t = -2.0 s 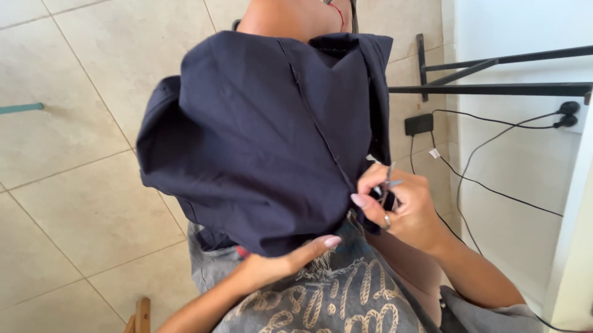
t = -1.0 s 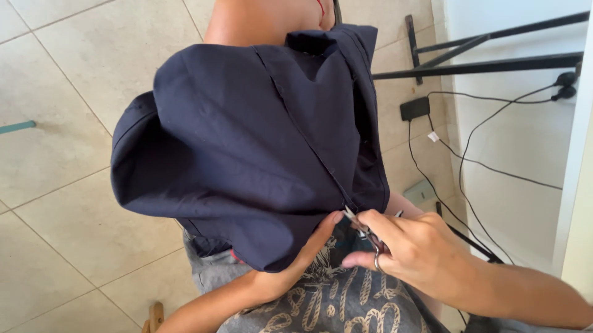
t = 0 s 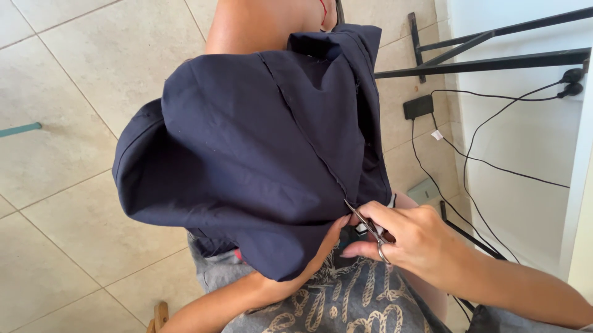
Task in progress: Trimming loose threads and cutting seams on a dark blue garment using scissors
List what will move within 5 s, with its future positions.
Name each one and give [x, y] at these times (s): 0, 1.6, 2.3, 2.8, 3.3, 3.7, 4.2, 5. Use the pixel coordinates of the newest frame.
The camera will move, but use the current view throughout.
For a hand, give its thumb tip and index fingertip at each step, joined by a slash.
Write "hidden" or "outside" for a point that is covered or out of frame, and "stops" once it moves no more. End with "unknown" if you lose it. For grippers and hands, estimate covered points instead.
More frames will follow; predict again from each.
dark blue garment: [258, 155] [261, 153] [265, 157] [268, 158] [267, 149] [268, 149] [265, 149] [270, 153]
small metal scissors: [367, 225] [372, 219] [384, 220] [395, 187] [395, 204] [397, 211] [377, 217] [358, 226]
left hand: [335, 232]/[350, 213] [307, 225]/[330, 223] [305, 229]/[339, 218] [333, 232]/[339, 204] [353, 194]/[357, 171] [340, 203]/[337, 179] [311, 239]/[328, 212] [324, 227]/[333, 207]
right hand: [343, 255]/[360, 220] [350, 248]/[370, 217] [365, 257]/[376, 222] [363, 176]/[376, 180] [367, 191]/[376, 195] [368, 194]/[381, 202] [354, 204]/[371, 210] [334, 249]/[362, 223]

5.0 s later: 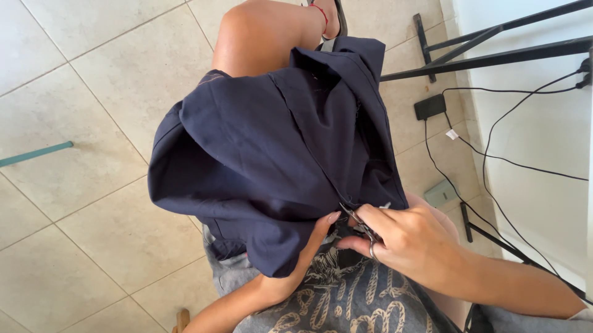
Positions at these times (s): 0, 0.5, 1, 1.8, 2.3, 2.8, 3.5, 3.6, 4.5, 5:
small metal scissors: [362, 226] [367, 219] [369, 218] [397, 199] [391, 202] [385, 254] [358, 221] [358, 221] [364, 217] [368, 201]
left hand: [330, 228]/[339, 209] [335, 221]/[338, 203] [340, 213]/[336, 196] [322, 215]/[321, 207] [327, 199]/[321, 169] [314, 228]/[324, 201] [323, 218]/[331, 197] [324, 218]/[333, 197] [325, 224]/[336, 201] [325, 218]/[326, 194]
right hand: [339, 249]/[366, 223] [346, 243]/[365, 223] [350, 234]/[373, 221] [368, 179]/[379, 183] [367, 189]/[385, 195] [348, 273]/[360, 235] [339, 249]/[354, 220] [339, 249]/[353, 219] [346, 237]/[363, 217] [343, 211]/[353, 187]

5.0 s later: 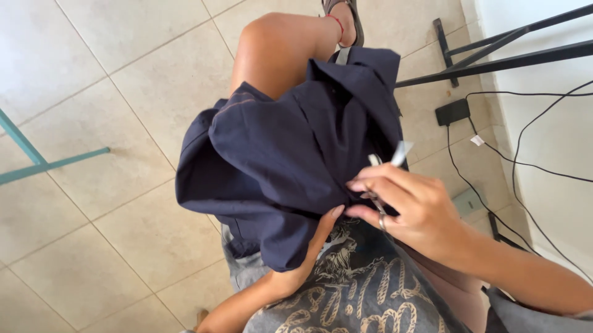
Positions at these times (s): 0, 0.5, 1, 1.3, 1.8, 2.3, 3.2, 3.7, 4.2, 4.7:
small metal scissors: [376, 201] [365, 195] [377, 206] [374, 204] [393, 251] [366, 223] [373, 225] [372, 223] stops
left hand: [336, 218]/[338, 195] [330, 212]/[327, 193] [313, 190]/[314, 170] [312, 229]/[316, 199] [324, 208]/[312, 178] [332, 211]/[328, 186] [337, 222]/[341, 205] [337, 218]/[335, 197] [330, 232]/[321, 211] [324, 220]/[311, 197]
right hand: [351, 210]/[361, 187] [346, 191]/[353, 189] [358, 194]/[366, 199] [359, 196]/[367, 199] [355, 260]/[360, 246] [344, 252]/[362, 235] [356, 257]/[376, 251] [358, 250]/[376, 247] [377, 234]/[376, 236] [369, 243]/[383, 241]

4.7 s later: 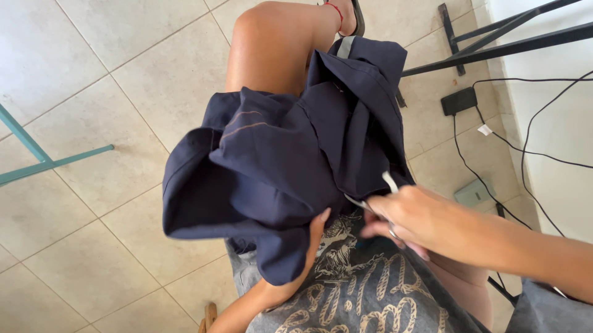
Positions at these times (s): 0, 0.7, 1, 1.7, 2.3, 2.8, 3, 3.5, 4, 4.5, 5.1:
dark blue garment: [289, 159] [297, 153] [292, 146] [269, 141] [265, 139] [255, 132] [255, 124] [258, 117] [257, 118] [265, 119] [262, 120]
small metal scissors: [372, 211] [386, 188] [360, 199] [387, 183] [400, 167] [385, 153] [430, 202] [337, 199] [346, 197] [398, 156] [392, 203]
left hand: [323, 213]/[310, 190] [309, 201]/[286, 170] [259, 141]/[268, 114] [226, 169]/[239, 144] [333, 202]/[296, 205] [287, 186]/[302, 172] [290, 190]/[307, 178] [295, 180]/[303, 182] [298, 187]/[306, 183] [264, 188]/[269, 189] [298, 157]/[302, 154]
right hand: [370, 235]/[384, 233] [370, 176]/[351, 178] [349, 187]/[345, 185] [361, 174]/[347, 165] [358, 166]/[364, 161] [362, 157]/[369, 130] [362, 225]/[374, 170] [317, 230]/[318, 201] [323, 205]/[331, 194] [369, 138]/[372, 138] [349, 205]/[356, 177]

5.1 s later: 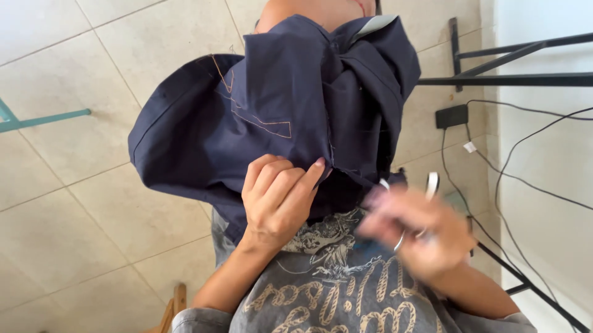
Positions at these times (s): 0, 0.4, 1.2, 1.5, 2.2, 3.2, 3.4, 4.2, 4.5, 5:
dark blue garment: [283, 120] [285, 117] [285, 117] [285, 119] [290, 123] [297, 121] stops
small metal scissors: [408, 227] [338, 195] [339, 195] [340, 193] [381, 174] [340, 212] [338, 205] [346, 197] [347, 199] [376, 180]
left hand: [316, 166]/[322, 163] [312, 168]/[321, 166] [313, 166]/[321, 167] [319, 182]/[326, 172] [320, 182]/[331, 178] [330, 173]/[331, 172] [331, 173]/[329, 172] [336, 180]/[341, 179] stops
right hand: [362, 221]/[374, 195] [311, 206]/[324, 188] [313, 206]/[321, 188] [315, 205]/[324, 192] [342, 172]/[348, 164] [316, 251]/[320, 215] [316, 234]/[318, 206] [324, 220]/[330, 205] [322, 219]/[327, 207] [344, 176]/[358, 161]

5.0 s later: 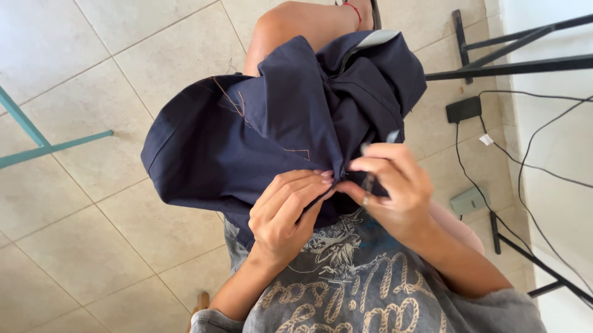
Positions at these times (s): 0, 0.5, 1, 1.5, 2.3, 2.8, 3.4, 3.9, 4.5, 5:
dark blue garment: [289, 130] [290, 133] [293, 131] [296, 133] [296, 136] [299, 139] [301, 144] [301, 149] [303, 162] [292, 169]
small metal scissors: [371, 180] [389, 203] [346, 213] [346, 212] [383, 194] [394, 205] [395, 175] [355, 194] [390, 184] [346, 151]
left hand: [330, 182]/[331, 182] [337, 186]/[338, 180] [321, 180]/[331, 184] [320, 179]/[332, 185] [324, 185]/[336, 191] [331, 194]/[338, 187] [322, 184]/[322, 177] [285, 214]/[296, 140] [304, 167]/[304, 163] [309, 213]/[245, 184]
right hand: [340, 179]/[352, 163] [355, 187]/[363, 191] [315, 231]/[331, 210] [316, 226]/[328, 206] [348, 193]/[359, 181] [361, 192]/[364, 189] [354, 187]/[361, 189] [344, 193]/[338, 195] [344, 184]/[354, 170] [314, 141]/[327, 152]

